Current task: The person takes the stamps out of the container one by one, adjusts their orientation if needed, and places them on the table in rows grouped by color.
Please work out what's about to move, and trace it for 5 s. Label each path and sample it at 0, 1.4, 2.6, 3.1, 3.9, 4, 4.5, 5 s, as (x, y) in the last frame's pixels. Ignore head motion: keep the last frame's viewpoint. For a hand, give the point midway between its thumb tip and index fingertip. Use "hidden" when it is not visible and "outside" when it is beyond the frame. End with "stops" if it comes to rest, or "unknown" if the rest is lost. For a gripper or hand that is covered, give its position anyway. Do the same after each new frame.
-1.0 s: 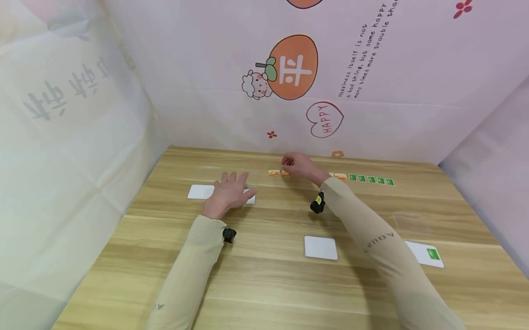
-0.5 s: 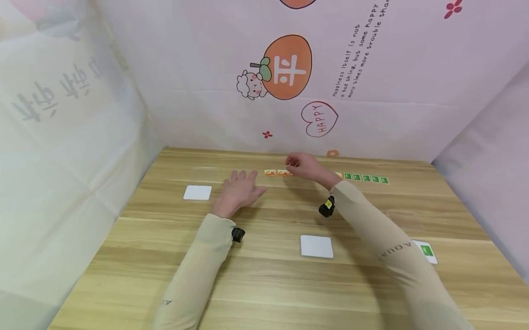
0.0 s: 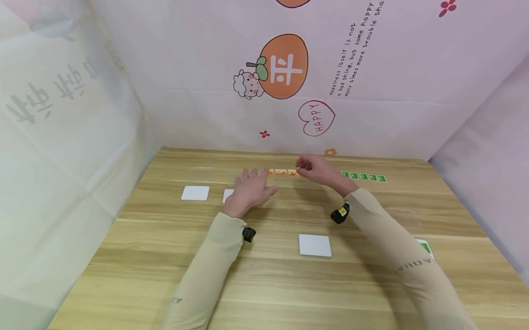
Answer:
left hand: (277, 178) (321, 184) (343, 200) (359, 209) (384, 227) (388, 231) (406, 247) (406, 248)
right hand: (302, 169) (353, 183) (388, 203) (403, 212) (421, 234) (423, 236) (427, 244) (427, 245)

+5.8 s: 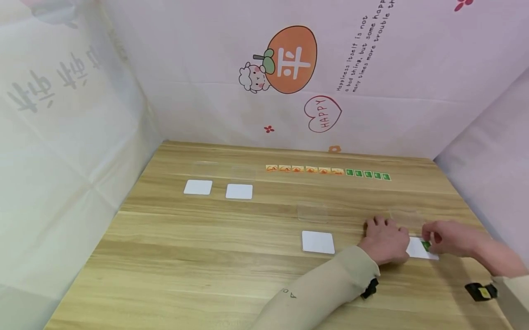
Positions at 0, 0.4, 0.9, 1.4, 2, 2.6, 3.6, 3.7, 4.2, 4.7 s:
green stamp: (427, 246) (427, 245) (429, 246) (431, 246) (431, 248) (430, 241) (423, 222) (423, 221) (418, 211) (412, 204)
right hand: (433, 248) (431, 248) (433, 248) (435, 248) (436, 246) (432, 237) (427, 218) (427, 217) (421, 207) (416, 200)

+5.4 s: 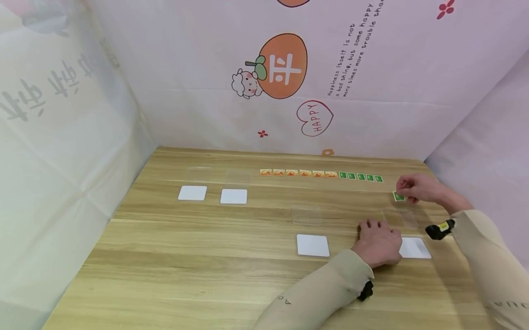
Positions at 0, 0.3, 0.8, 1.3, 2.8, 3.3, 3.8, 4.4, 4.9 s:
green stamp: (399, 197) (398, 193) (391, 190) (392, 187) (389, 180) stops
right hand: (403, 193) (401, 189) (395, 187) (396, 184) (393, 178) stops

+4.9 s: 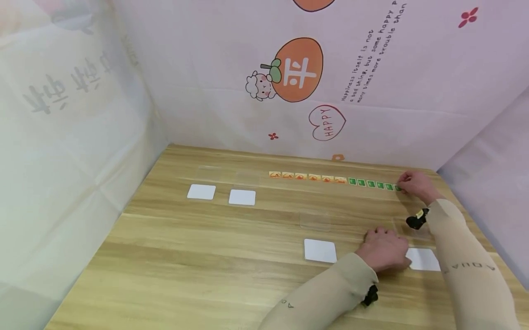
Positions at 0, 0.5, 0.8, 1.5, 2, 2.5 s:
left hand: (411, 258) (405, 248) (397, 236) (367, 215) (343, 196) (322, 186)
right hand: (404, 184) (404, 178) (402, 173) (402, 173) (401, 178) (396, 181)

